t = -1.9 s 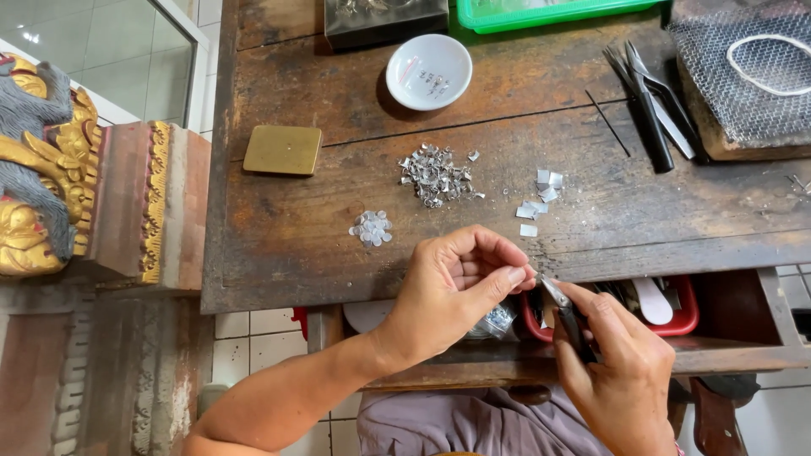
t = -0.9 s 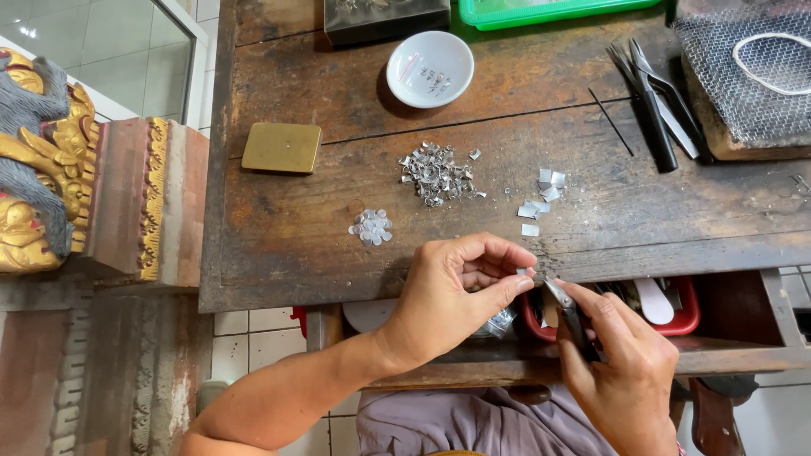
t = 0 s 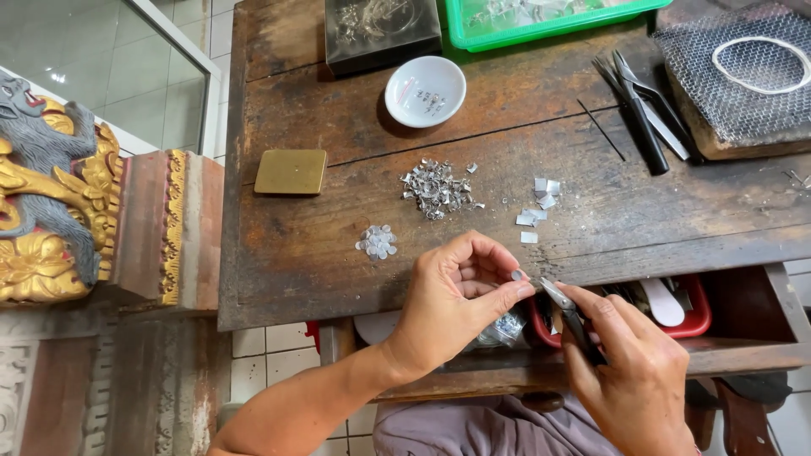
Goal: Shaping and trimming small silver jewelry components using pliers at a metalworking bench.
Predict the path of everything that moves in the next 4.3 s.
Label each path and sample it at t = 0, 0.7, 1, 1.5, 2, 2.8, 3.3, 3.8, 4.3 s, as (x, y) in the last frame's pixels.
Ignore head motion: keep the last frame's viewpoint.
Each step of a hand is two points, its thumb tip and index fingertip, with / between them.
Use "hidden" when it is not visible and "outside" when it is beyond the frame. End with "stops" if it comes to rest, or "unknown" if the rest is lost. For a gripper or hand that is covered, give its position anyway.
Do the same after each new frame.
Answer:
small silver disc: (517, 275) (527, 274) (536, 287) (536, 289) (538, 290) (498, 235) (510, 235) (531, 266) (543, 280)
left hand: (531, 291)/(512, 275) (534, 290)/(515, 262) (533, 293)/(515, 264) (537, 300)/(514, 273) (539, 300)/(515, 269) (496, 237)/(506, 229) (507, 240)/(506, 236) (529, 268)/(523, 253) (539, 285)/(520, 257)

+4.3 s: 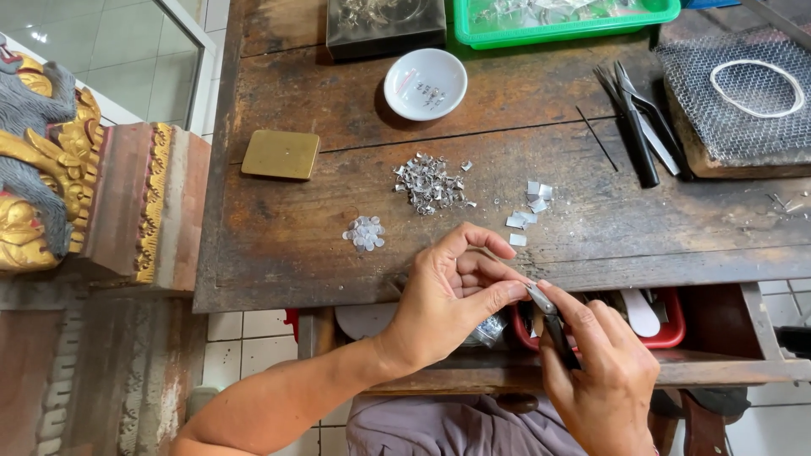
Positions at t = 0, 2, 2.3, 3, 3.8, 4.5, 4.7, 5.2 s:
black-handled metal snips: (554, 322) hidden hidden (531, 333) (525, 328) stops
left hand: (524, 289)/(508, 260) (327, 205)/(337, 187) (335, 216)/(360, 189) (374, 239)/(370, 239) (496, 232)/(488, 230) (473, 228)/(466, 197) (480, 220)/(469, 199) (496, 232)/(475, 206)

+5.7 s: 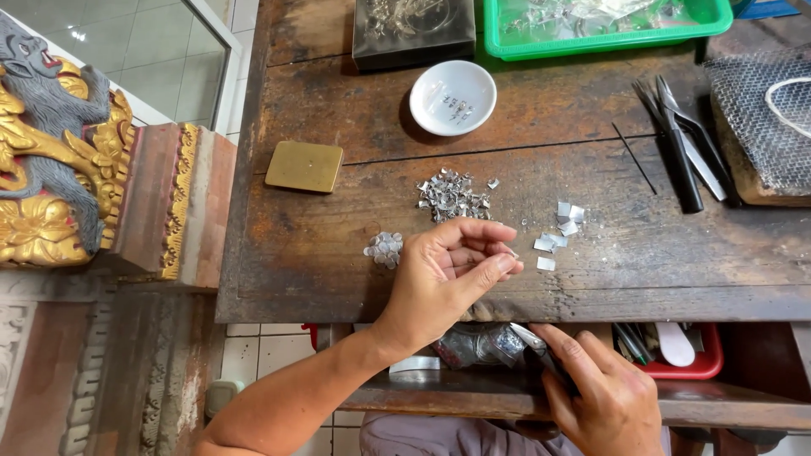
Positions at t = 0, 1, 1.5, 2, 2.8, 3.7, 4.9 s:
black-handled metal snips: (542, 352) (545, 351) (553, 358) (587, 356) (571, 353) (569, 355) (549, 374)
small silver disc: (512, 253) (510, 253) (514, 268) (544, 310) (544, 324) (546, 325) hidden
left hand: (512, 261)/(512, 239) (505, 263)/(501, 244) (523, 278)/(513, 258) (542, 320)/(544, 304) (547, 336)/(532, 308) (547, 332)/(530, 308) (461, 258)/(471, 256)
right hand: (551, 359)/(536, 324) (543, 350)/(537, 324) (553, 359)/(538, 324) (584, 355)/(576, 318) (577, 360)/(566, 313) (578, 376)/(561, 315) (561, 382)/(535, 339)

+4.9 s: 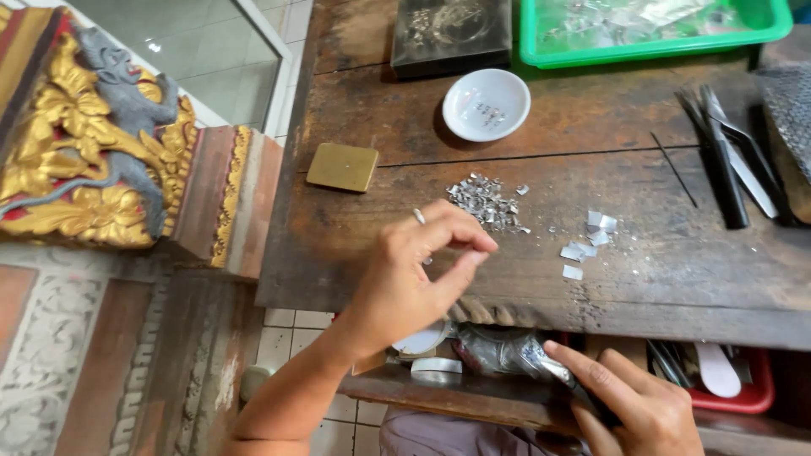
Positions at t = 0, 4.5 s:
black-handled metal snips: (566, 380) (550, 369)
left hand: (479, 254)/(489, 252) outside
right hand: (579, 389)/(553, 343) (563, 397)/(542, 341)

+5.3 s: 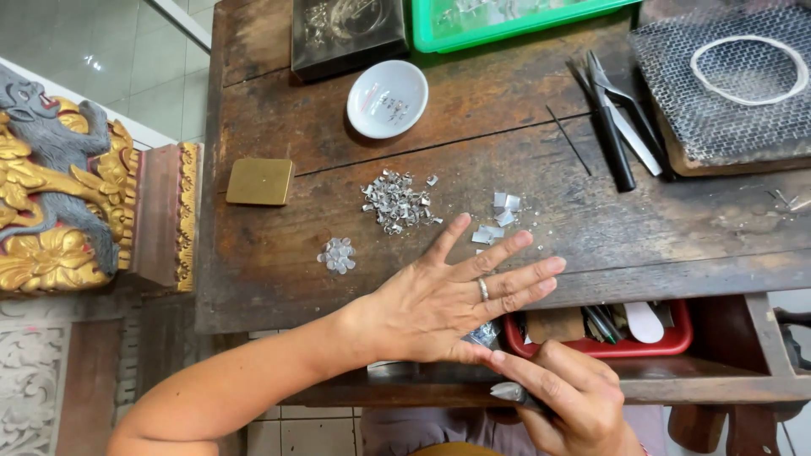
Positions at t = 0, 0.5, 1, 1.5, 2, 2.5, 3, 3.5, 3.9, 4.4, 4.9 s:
black-handled metal snips: (522, 398) (514, 402) (501, 398) (501, 404) (502, 402) (510, 398) (517, 387) (521, 380) (543, 358) (544, 321) (549, 305)
small square of silver sheet: hidden hidden hidden hidden (509, 202) (449, 258) (447, 260) (446, 262) (464, 273) (490, 290) (488, 299)
left hand: (509, 370)/(554, 280) (554, 347)/(603, 245) (523, 239)/(536, 215) (530, 254)/(542, 180) (501, 204)/(506, 193) (457, 263)/(444, 274) (442, 283)/(447, 259) (451, 272)/(436, 261) (481, 297)/(467, 291) (477, 299)/(480, 276) (471, 308)/(466, 298)
right hand: (513, 379)/(497, 350) (514, 378)/(497, 363) (505, 387)/(486, 356) (507, 398)/(487, 363) (502, 392)/(487, 358) (513, 374)/(490, 357) (507, 371)/(491, 347) (519, 369)/(499, 340) (518, 357)/(515, 320) (515, 299)/(515, 305) (519, 299)/(515, 303)

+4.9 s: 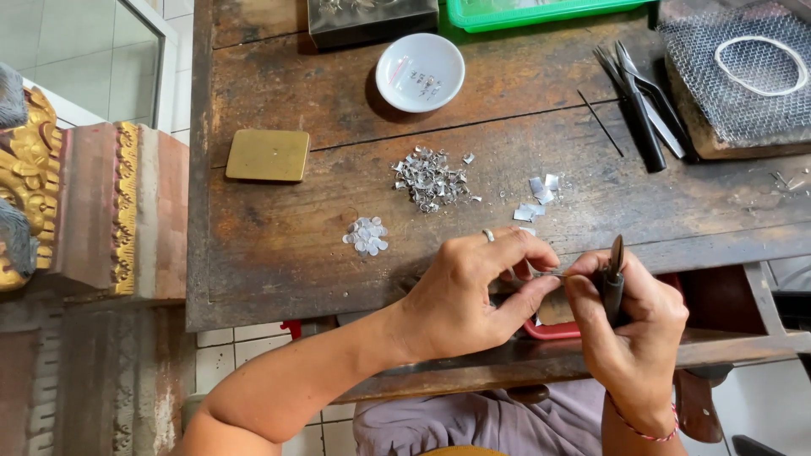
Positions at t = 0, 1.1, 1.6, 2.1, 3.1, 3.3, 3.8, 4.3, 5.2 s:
black-handled metal snips: (613, 279) (540, 308) (543, 312) (544, 310) (542, 314) (543, 314) (544, 307) (536, 310) (537, 315)
small square of silver sheet: (558, 275) (542, 274) (542, 275) (542, 271) (539, 280) (541, 282) (542, 269) (535, 280) (533, 281)
left hand: (552, 282)/(549, 272) (539, 273)/(520, 291) (541, 274)/(518, 293) (542, 269)/(521, 287) (540, 285)/(517, 298) (540, 286)/(519, 296) (539, 274)/(525, 286) (527, 288)/(514, 301) (530, 291)/(512, 300)
right hand: (580, 275)/(575, 280) (514, 338)/(501, 283) (514, 334)/(516, 332) (516, 332)/(520, 333) (517, 339)/(514, 330) (518, 341)/(519, 335) (515, 329)/(520, 324) (511, 337)/(506, 319) (518, 346)/(508, 329)

